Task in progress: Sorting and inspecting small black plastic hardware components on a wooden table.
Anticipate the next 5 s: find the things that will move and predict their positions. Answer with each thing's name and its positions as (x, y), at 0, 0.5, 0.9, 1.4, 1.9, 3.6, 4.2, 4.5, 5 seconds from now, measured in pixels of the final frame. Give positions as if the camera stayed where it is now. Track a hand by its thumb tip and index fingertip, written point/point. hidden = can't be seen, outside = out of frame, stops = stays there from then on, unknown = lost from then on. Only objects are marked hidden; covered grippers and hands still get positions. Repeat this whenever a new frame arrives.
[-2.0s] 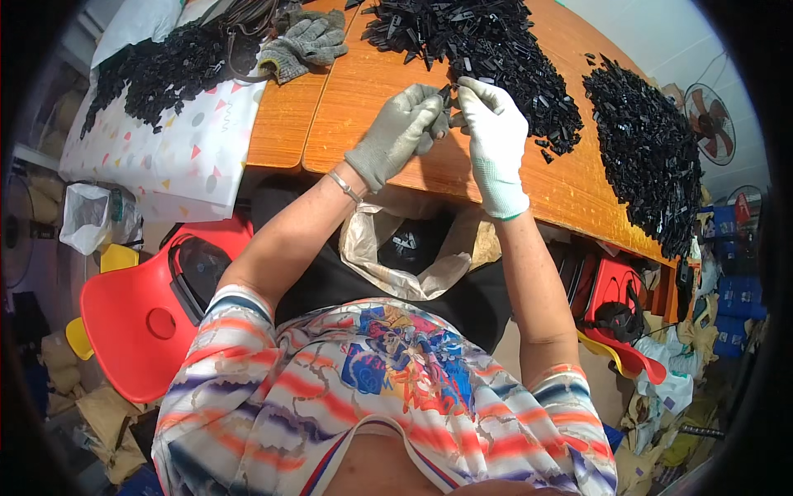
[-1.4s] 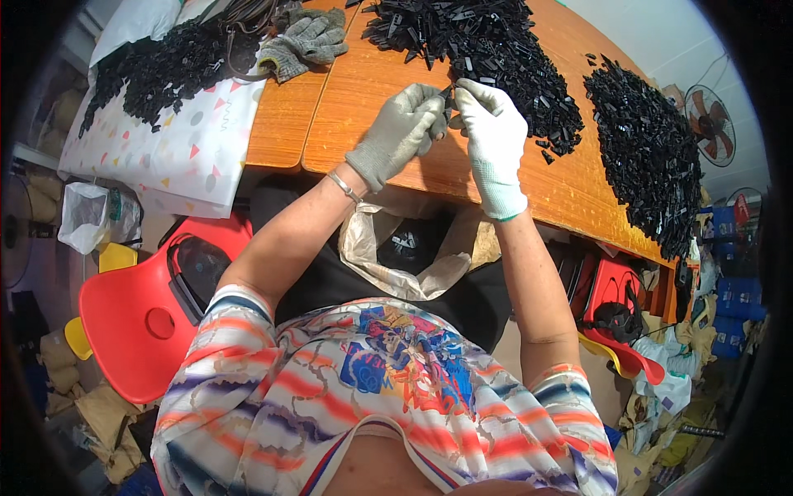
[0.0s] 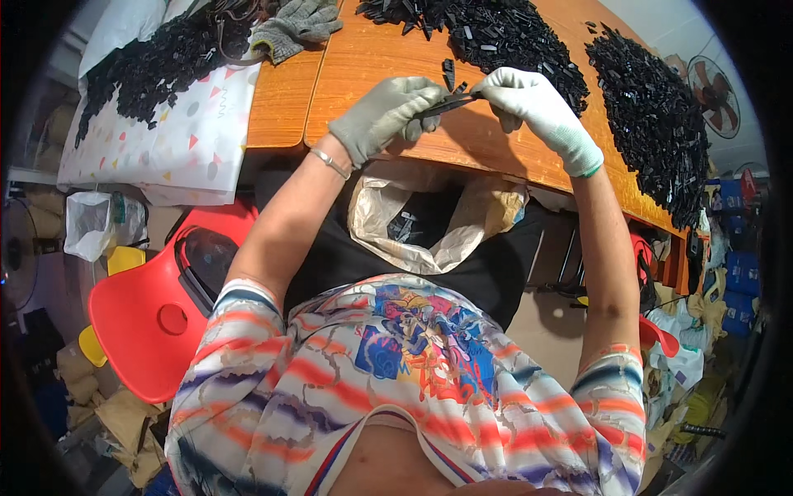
long black plastic clip: (444, 107) (448, 98) (432, 159) hidden hidden hidden hidden hidden hidden
long black plastic clip: (449, 74) (449, 74) (449, 74) (442, 67) (436, 61) hidden (444, 90) hidden hidden
left hand: (439, 90)/(446, 104) (433, 93)/(449, 93) (430, 141)/(442, 145) (441, 79)/(452, 70) (430, 65)/(432, 60) (424, 80)/(430, 89) (438, 86)/(445, 90) (442, 121)/(449, 110) (416, 98)/(429, 76)
right hand: (484, 85)/(488, 101) (493, 94)/(486, 84) (441, 136)/(439, 144) (451, 83)/(462, 87) (466, 98)/(466, 98) (431, 86)/(439, 82) (468, 81)/(460, 90) (455, 115)/(444, 125) (466, 138)/(463, 143)

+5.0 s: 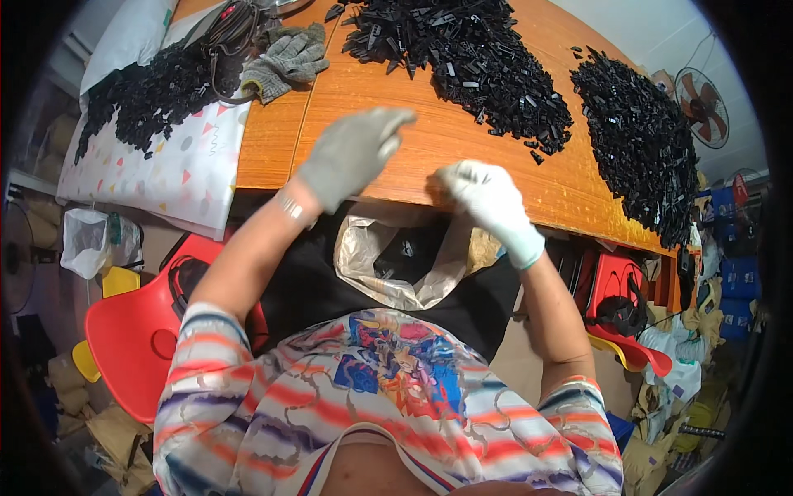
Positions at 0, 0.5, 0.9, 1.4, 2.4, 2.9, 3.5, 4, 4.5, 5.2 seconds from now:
long black plastic clip: hidden hidden hidden (400, 114) (409, 130) (406, 120) (406, 132) (413, 139) (420, 148) (425, 166)
left hand: (396, 140)/(409, 117) (416, 86)/(430, 79) (389, 94)/(397, 82) (401, 119)/(399, 92) (405, 138)/(415, 127) (401, 127)/(413, 126) (403, 136)/(412, 136) (401, 150)/(410, 159) (418, 138)/(422, 155) (414, 161)/(421, 164)
right hand: (446, 179)/(444, 183) (470, 116)/(479, 116) (470, 123)/(475, 117) (434, 113)/(427, 114) (422, 130)/(419, 120) (428, 118)/(423, 109) (418, 131)/(421, 119) (412, 161)/(416, 155) (426, 148)/(430, 144) (449, 168)/(439, 160)

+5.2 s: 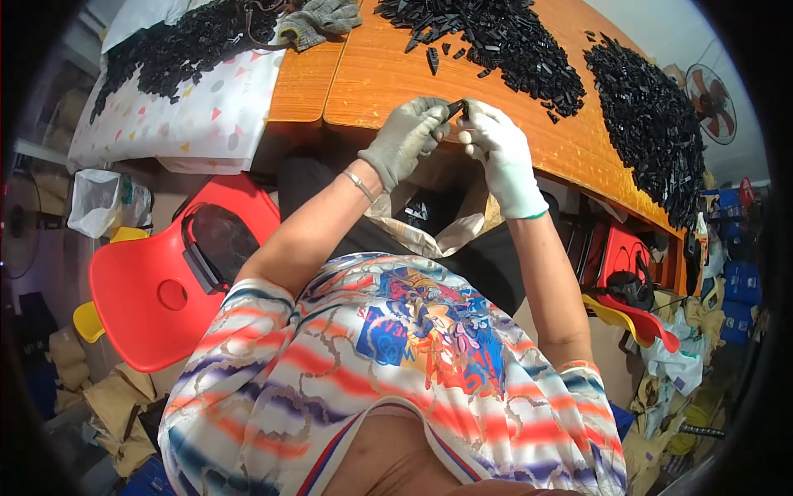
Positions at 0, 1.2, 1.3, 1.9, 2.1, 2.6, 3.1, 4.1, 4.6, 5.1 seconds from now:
long black plastic clip: (452, 110) (431, 201) (431, 202) hidden hidden hidden hidden hidden hidden hidden
left hand: (442, 105)/(448, 110) (421, 204)/(420, 198) (421, 207)/(420, 201) (422, 221)/(420, 216) (425, 224)/(423, 218) (415, 222)/(416, 218) (388, 189)/(395, 189) (308, 212)/(314, 203) (323, 202)/(319, 201) (365, 210)/(372, 201)
right hand: (475, 110)/(465, 106) (441, 193)/(437, 191) (440, 195)/(436, 190) (418, 210)/(418, 215) (421, 217)/(417, 215) (427, 214)/(424, 209) (508, 331)/(508, 334) (495, 272)/(491, 274) (510, 246)/(505, 246) (547, 253)/(540, 252)

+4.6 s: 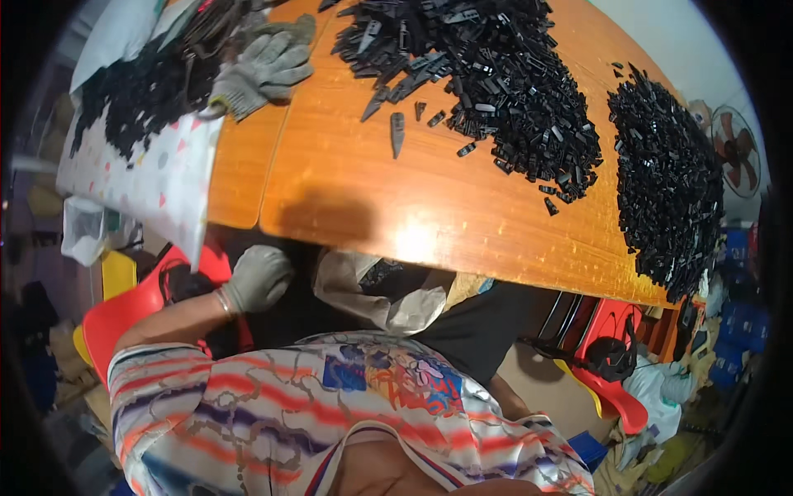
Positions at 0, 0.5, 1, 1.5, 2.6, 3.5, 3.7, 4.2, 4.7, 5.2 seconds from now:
long black plastic clip: (396, 134) (396, 134) (396, 134) (405, 146) (418, 151) (419, 162) (423, 164) (432, 170) (441, 176) (428, 220)
small black plastic clip lever: (550, 206) (550, 206) (550, 207) (538, 215) (426, 145) (424, 164) hidden hidden hidden hidden
left hand: (286, 282)/(283, 279) (323, 302)/(331, 293) (376, 146)/(385, 127) (391, 141)/(391, 128) (413, 156)/(425, 149) (415, 162)/(424, 164) (413, 157)/(420, 162) (412, 149)/(415, 170) (423, 165)/(439, 170) (425, 198)/(445, 198)
right hand: (493, 301)/(489, 301) (529, 319)/(522, 315) (556, 203)/(558, 196) (537, 208)/(541, 204) (434, 150)/(435, 136) (427, 162)/(433, 147) (419, 168)/(429, 165) (421, 161)/(431, 159) (495, 146)/(459, 152) (440, 198)/(439, 210)

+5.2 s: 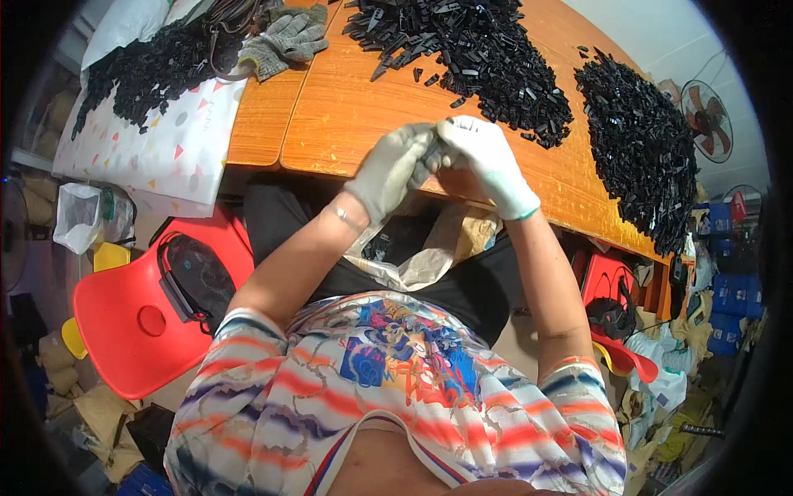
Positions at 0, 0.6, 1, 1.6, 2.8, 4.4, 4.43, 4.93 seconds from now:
long black plastic clip: (379, 71) (388, 77) (394, 81) (394, 94) (410, 101) (421, 131) (420, 135) hidden
left hand: (430, 132)/(446, 135) (389, 65)/(378, 55) (384, 83)/(377, 74) (400, 101)/(402, 89) (406, 104)/(411, 110) (413, 127)/(423, 141) (411, 132)/(421, 147) (391, 107)/(391, 90)
right hand: (444, 128)/(442, 142) (452, 93)/(470, 92) (457, 118)/(449, 112) (416, 98)/(414, 92) (415, 105)/(422, 104) (427, 107)/(423, 117) (425, 116)/(423, 125) (435, 71)/(435, 67)

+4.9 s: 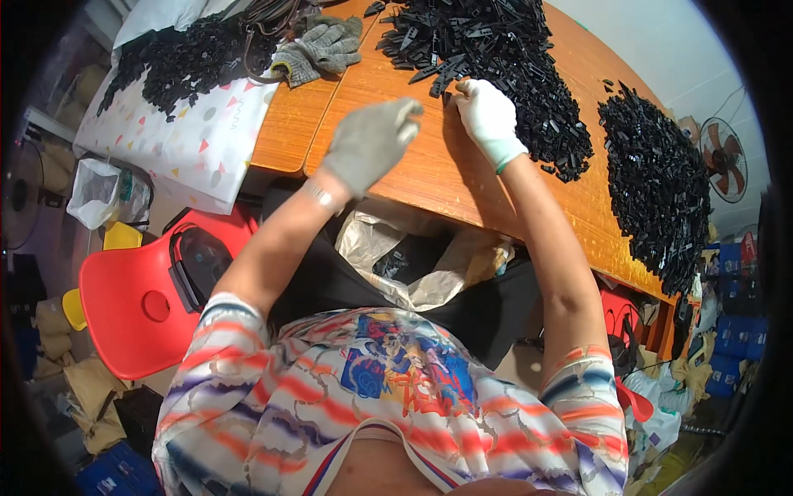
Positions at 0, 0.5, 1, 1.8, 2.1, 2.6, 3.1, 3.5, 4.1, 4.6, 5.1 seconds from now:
long black plastic clip: hidden hidden (419, 97) (433, 95) (441, 97) (439, 104) (444, 115) (448, 125) (440, 122) hidden hidden
left hand: (413, 128)/(414, 110) (431, 86)/(421, 83) (419, 102)/(407, 96) (428, 101)/(434, 104) (434, 105)/(440, 109) (436, 112)/(440, 116) (436, 107)/(441, 119) (442, 114)/(444, 130) (430, 121)/(452, 125) (404, 196)/(409, 175) (437, 99)/(444, 97)
right hand: (459, 95)/(459, 91) (448, 113)/(448, 110) (455, 130)/(450, 126) (459, 101)/(458, 95) (459, 95)/(460, 87) (447, 107)/(449, 99) (437, 119)/(444, 112) (466, 118)/(467, 127) (457, 125)/(448, 118) (458, 151)/(460, 158) (465, 114)/(469, 114)

